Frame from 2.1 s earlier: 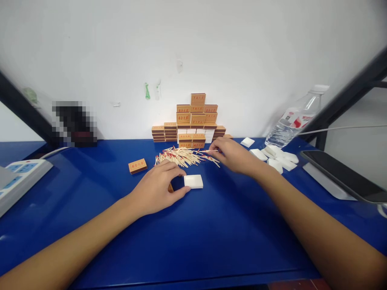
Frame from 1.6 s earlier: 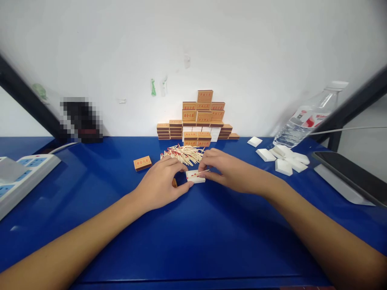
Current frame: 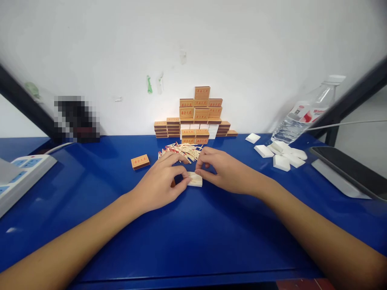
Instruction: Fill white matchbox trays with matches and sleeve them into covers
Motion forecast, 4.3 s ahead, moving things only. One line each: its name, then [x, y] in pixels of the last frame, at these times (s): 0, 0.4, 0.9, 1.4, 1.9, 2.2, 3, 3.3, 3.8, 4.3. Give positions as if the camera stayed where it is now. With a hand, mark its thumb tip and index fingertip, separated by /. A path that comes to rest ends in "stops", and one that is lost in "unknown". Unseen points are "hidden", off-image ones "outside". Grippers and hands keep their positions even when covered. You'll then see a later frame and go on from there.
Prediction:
red-tipped wooden match: hidden hidden hidden [231, 171] [227, 170] [214, 160] [213, 164] [213, 164] [213, 164] [211, 163]
left hand: [190, 179]/[187, 183] [191, 176]/[191, 181] [193, 186]/[191, 174] [194, 184]/[193, 173] [194, 186]/[193, 176] stops
right hand: [199, 171]/[200, 176] [195, 173]/[197, 177] [198, 177]/[198, 179] [226, 151]/[236, 154] [230, 172]/[234, 173] [217, 162]/[221, 161] [221, 164]/[222, 166] [219, 160]/[220, 162] [214, 162]/[221, 166] [216, 165]/[220, 170]

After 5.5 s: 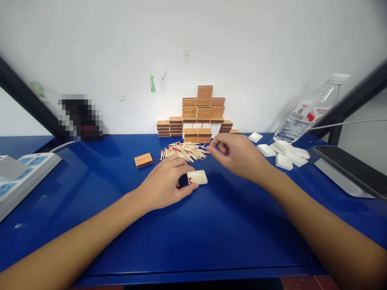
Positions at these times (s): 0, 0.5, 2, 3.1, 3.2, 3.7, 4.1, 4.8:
small bunch of red-tipped matches: hidden [217, 153] [195, 174] [195, 175] [195, 175] [195, 176] [195, 176] hidden
left hand: [197, 184]/[197, 174] [197, 185]/[196, 175] [194, 183]/[197, 161] [196, 183]/[197, 166] [195, 183]/[196, 166] [195, 184]/[197, 165] [196, 184]/[196, 167] [201, 190]/[203, 170]
right hand: [210, 148]/[214, 153] [226, 155]/[228, 160] [199, 172]/[202, 176] [201, 171]/[206, 175] [201, 169]/[206, 174] [203, 172]/[208, 176] [202, 173]/[206, 178] [202, 153]/[206, 152]

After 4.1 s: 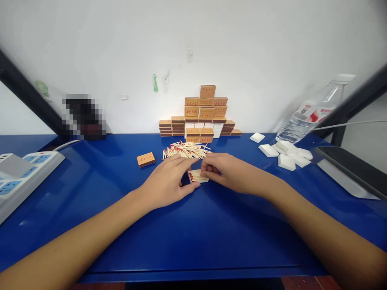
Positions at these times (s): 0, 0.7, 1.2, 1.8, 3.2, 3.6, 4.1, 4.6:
white matchbox tray: [198, 176] [205, 180] [202, 178] stops
small bunch of red-tipped matches: hidden [204, 149] [206, 152] [208, 158] [198, 175] [200, 177] stops
left hand: [199, 183]/[199, 167] [204, 189]/[206, 169] [202, 186]/[204, 170] [201, 187]/[203, 170] [198, 183]/[202, 156] stops
right hand: [205, 173]/[208, 177] [205, 152]/[209, 152] [210, 153]/[212, 156] [211, 157]/[215, 161] [196, 175]/[197, 180] [204, 170]/[205, 174] [208, 176]/[209, 177] [207, 179]/[208, 182]

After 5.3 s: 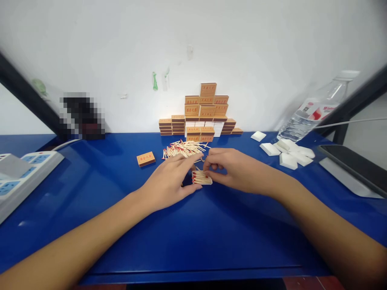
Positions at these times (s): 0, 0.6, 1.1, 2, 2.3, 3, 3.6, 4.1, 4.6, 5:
left hand: [199, 185]/[205, 155] [200, 185]/[204, 154] [197, 183]/[201, 153] [198, 177]/[202, 149] [198, 180]/[203, 150] stops
right hand: [210, 172]/[210, 177] [199, 173]/[204, 173] [203, 168]/[205, 167] [205, 169]/[203, 172] [205, 170]/[202, 175] [203, 174]/[205, 178] [203, 175]/[206, 179] [205, 168]/[207, 172] [207, 167]/[201, 170] [208, 169]/[201, 171]

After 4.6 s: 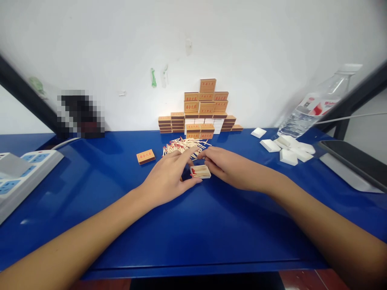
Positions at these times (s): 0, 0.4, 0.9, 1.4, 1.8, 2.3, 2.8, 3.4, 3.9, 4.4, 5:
red-tipped wooden match: [197, 159] [196, 159] [198, 159] [196, 161] [195, 171] [197, 179] [201, 176] [202, 177] hidden hidden hidden
right hand: [206, 164]/[201, 167] [208, 166]/[201, 169] [214, 168]/[206, 170] [201, 163]/[203, 166] [199, 171]/[198, 173] [199, 180]/[200, 180] [203, 172]/[204, 175] [200, 171]/[204, 177] [199, 178]/[203, 182] [210, 154]/[214, 156] [213, 148]/[212, 146]

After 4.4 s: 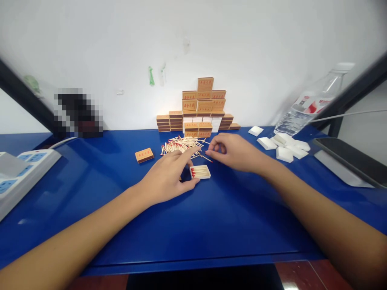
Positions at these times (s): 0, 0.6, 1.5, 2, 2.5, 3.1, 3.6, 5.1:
red-tipped wooden match: [206, 158] [206, 158] [210, 154] [210, 157] [211, 159] [207, 150] [199, 168] hidden
right hand: [207, 152]/[212, 154] [211, 146]/[210, 144] [211, 155]/[214, 152] [212, 154]/[215, 160] [213, 156]/[218, 162] [211, 154]/[215, 158] [204, 165]/[208, 169] [214, 151]/[218, 154]

